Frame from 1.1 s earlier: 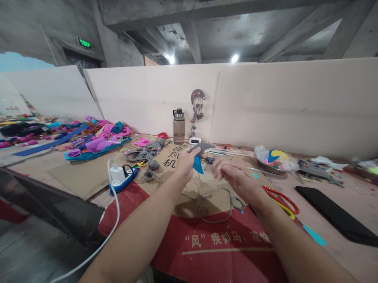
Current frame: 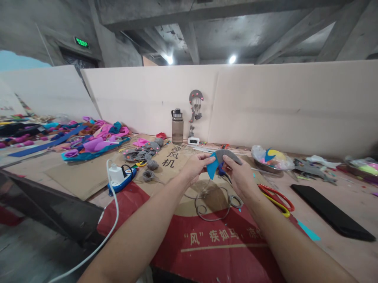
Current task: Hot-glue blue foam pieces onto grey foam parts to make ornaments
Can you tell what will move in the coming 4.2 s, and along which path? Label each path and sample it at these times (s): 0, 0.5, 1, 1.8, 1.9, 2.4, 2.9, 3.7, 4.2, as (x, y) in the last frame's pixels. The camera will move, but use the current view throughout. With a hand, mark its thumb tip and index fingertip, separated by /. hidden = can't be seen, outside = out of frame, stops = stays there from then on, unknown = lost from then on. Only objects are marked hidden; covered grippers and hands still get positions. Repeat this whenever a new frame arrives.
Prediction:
blue and grey foam crescent: (219, 156) (212, 154) (208, 148) (166, 135) (169, 136) (178, 137) (190, 138) (188, 139) (187, 164)
grey twine strand: (213, 204) (213, 204) (211, 201) (199, 197) (200, 198) (199, 197) (198, 197) (201, 198) (199, 195)
left hand: (218, 158)/(215, 160) (214, 153)/(212, 156) (207, 148)/(204, 150) (166, 139)/(166, 138) (167, 139)/(167, 139) (176, 140)/(175, 138) (189, 142)/(190, 139) (187, 144)/(187, 141) (186, 161)/(181, 156)
right hand: (222, 156)/(224, 157) (226, 153)/(225, 158) (206, 166)/(205, 164) (200, 191)/(195, 199) (201, 193)/(197, 201) (203, 176)/(200, 172) (195, 179)/(194, 169) (199, 176)/(198, 175) (204, 180)/(203, 184)

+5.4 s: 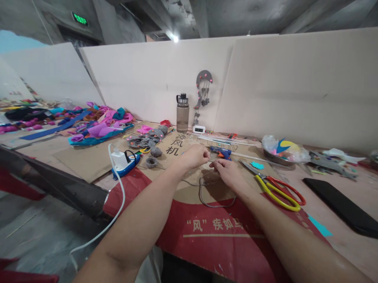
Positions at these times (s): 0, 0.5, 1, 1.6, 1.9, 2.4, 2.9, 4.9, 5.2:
blue and grey foam crescent: hidden (192, 157) (191, 157) (190, 156) (185, 134) (182, 127) (211, 150) (170, 116) (165, 114)
grey twine strand: (204, 184) (204, 183) (205, 184) (205, 184) (206, 186) (212, 181) (205, 174) (180, 144) (177, 140)
left hand: (207, 160)/(208, 163) (191, 138)/(191, 141) (223, 167)/(224, 167) (193, 155)/(187, 151) (188, 131)/(189, 131) (185, 126)/(187, 126) (215, 152)/(217, 150) (170, 117)/(176, 114) (167, 115)/(171, 113)
right hand: (215, 163)/(210, 169) (215, 163)/(211, 169) (214, 162)/(211, 168) (210, 163)/(211, 168) (217, 155)/(216, 160) (234, 185)/(231, 183) (221, 137)/(227, 142) (197, 198)/(190, 174) (178, 179)/(182, 163)

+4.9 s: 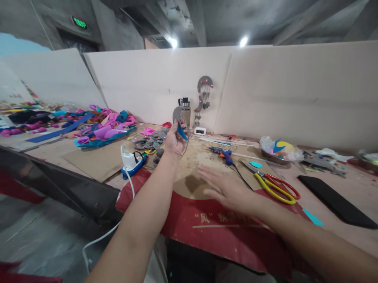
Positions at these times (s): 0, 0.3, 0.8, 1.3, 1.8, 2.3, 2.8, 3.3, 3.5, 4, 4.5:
blue and grey foam crescent: (178, 119) (174, 118) (176, 118) (176, 117) (174, 119) (178, 118) (181, 121) (182, 121) (181, 121) (182, 122) (187, 130)
grey twine strand: (186, 145) (183, 141) (185, 142) (185, 139) (184, 142) (187, 141) (190, 135) (190, 136) (190, 136) (191, 137) (188, 156)
left hand: (176, 120)/(181, 118) (173, 119)/(178, 117) (174, 119)/(180, 115) (175, 119)/(180, 117) (174, 119)/(178, 117) (177, 120)/(181, 117) (180, 121)/(183, 121) (181, 122)/(183, 122) (181, 122)/(183, 122) (183, 122)/(184, 121) (189, 130)/(188, 131)
right hand: (204, 192)/(196, 172) (184, 178)/(186, 163) (186, 171)/(186, 162) (192, 258)/(175, 247) (176, 175)/(175, 161) (207, 214)/(195, 192) (209, 235)/(191, 219) (219, 178)/(218, 182) (223, 176)/(222, 179) (226, 169)/(224, 170) (216, 172)/(215, 178)

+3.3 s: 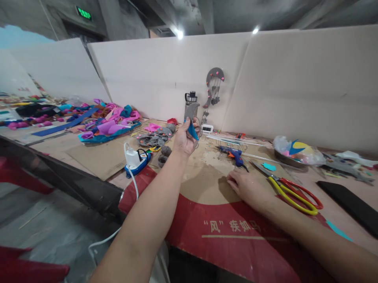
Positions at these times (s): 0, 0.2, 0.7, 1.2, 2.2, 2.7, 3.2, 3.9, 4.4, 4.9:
blue and grey foam crescent: (190, 117) (190, 117) (191, 118) (196, 127) (214, 132) (221, 138) (212, 132) (232, 141) (235, 145) (239, 146)
grey twine strand: (199, 134) (199, 134) (200, 135) (195, 155) (219, 147) (222, 153) (215, 159) (226, 166) (226, 164) (230, 164)
left hand: (189, 118)/(191, 118) (190, 118)/(192, 118) (191, 119)/(193, 117) (197, 127)/(196, 128) (219, 132)/(214, 133) (223, 138)/(220, 137) (212, 135)/(208, 134) (234, 146)/(227, 144) (236, 149)/(230, 148) (243, 148)/(235, 149)
right hand: (229, 180)/(228, 185) (233, 179)/(232, 182) (237, 170)/(234, 172) (227, 175)/(225, 181) (226, 155)/(226, 139) (224, 156)/(221, 156) (222, 159)/(215, 163) (241, 149)/(238, 146) (246, 142)/(241, 147) (251, 142)/(247, 150)

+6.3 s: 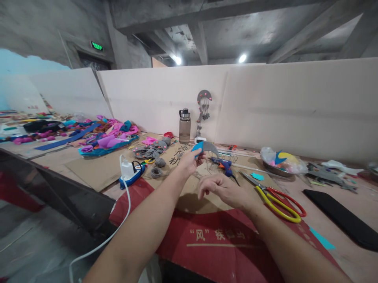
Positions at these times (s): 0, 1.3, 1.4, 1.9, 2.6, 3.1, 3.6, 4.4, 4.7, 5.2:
blue and grey foam crescent: (204, 147) (218, 149) (217, 148) (209, 146) (209, 155) (221, 154) (217, 152) (201, 143) (192, 137) (181, 136)
grey twine strand: (200, 175) (213, 172) (213, 173) (213, 172) (204, 178) (222, 182) (218, 176) (212, 160) (200, 162) (195, 156)
left hand: (203, 150)/(203, 150) (219, 154)/(212, 157) (218, 153)/(212, 156) (207, 151)/(206, 151) (213, 156)/(210, 154) (220, 156)/(218, 159) (217, 155)/(214, 155) (201, 144)/(199, 145) (192, 139)/(190, 139) (181, 138)/(179, 138)
right hand: (203, 180)/(204, 197) (222, 156)/(221, 151) (215, 161)/(217, 153) (216, 162)/(214, 165) (222, 160)/(210, 166) (216, 163)/(218, 164) (227, 155)/(226, 160) (220, 160)/(221, 165) (211, 172)/(210, 177) (213, 162)/(213, 169)

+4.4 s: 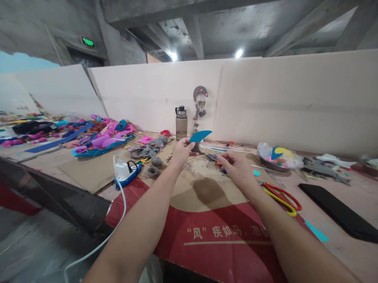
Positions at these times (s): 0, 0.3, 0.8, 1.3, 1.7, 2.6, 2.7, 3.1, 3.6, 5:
blue and grey foam crescent: (197, 141) (187, 135) (177, 135) (188, 141) (177, 138) (187, 133) (185, 133) (190, 135) (192, 138) (192, 142)
grey twine strand: (209, 158) (197, 160) (191, 155) (190, 169) (196, 172) (193, 182) stops
blue hot glue gun: (219, 161) (219, 161) (219, 161) (219, 161) (219, 161) (219, 149) (219, 148) (233, 141) (229, 142) (229, 144)
left hand: (197, 142)/(194, 143) (187, 138)/(186, 137) (177, 137)/(175, 137) (185, 145)/(189, 143) (177, 138)/(177, 138) (187, 135)/(185, 136) (186, 136)/(185, 136) (190, 140)/(191, 139) (193, 141)/(193, 142) (192, 145)/(193, 145)
right hand: (216, 157)/(217, 163) (207, 170)/(206, 176) (209, 160)/(209, 167) (234, 145)/(233, 149) (237, 146)/(235, 148) unknown

